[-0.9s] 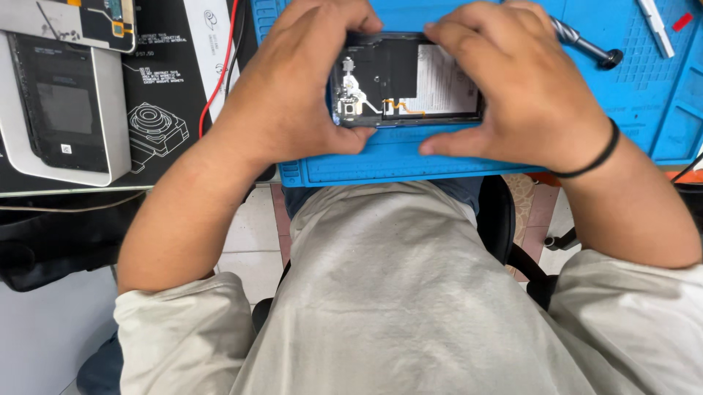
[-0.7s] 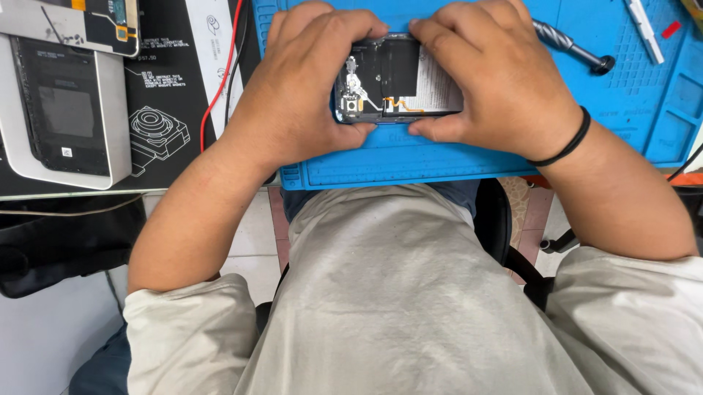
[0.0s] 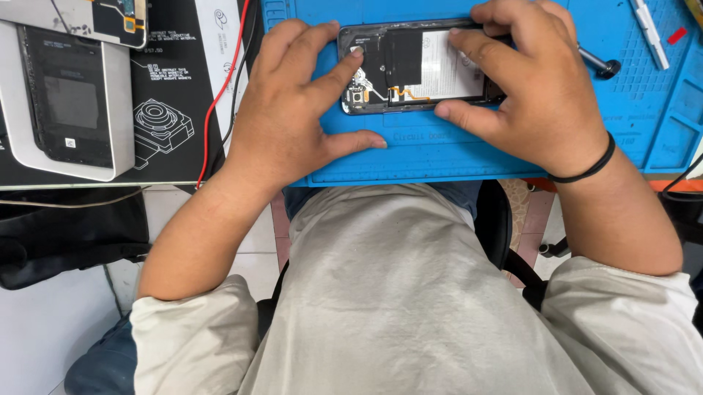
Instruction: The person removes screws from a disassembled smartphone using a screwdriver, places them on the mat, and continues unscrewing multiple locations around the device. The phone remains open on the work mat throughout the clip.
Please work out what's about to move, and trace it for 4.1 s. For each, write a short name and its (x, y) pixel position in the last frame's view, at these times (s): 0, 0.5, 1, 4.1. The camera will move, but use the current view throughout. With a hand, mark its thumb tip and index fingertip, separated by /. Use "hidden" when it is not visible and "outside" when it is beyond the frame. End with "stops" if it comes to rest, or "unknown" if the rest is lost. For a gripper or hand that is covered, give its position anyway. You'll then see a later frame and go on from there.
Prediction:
left hand: (376, 145)/(357, 59) (374, 146)/(356, 63) (372, 142)/(354, 63) (308, 147)/(291, 113)
right hand: (447, 117)/(460, 46) (407, 161)/(400, 113) (492, 144)/(510, 104) outside

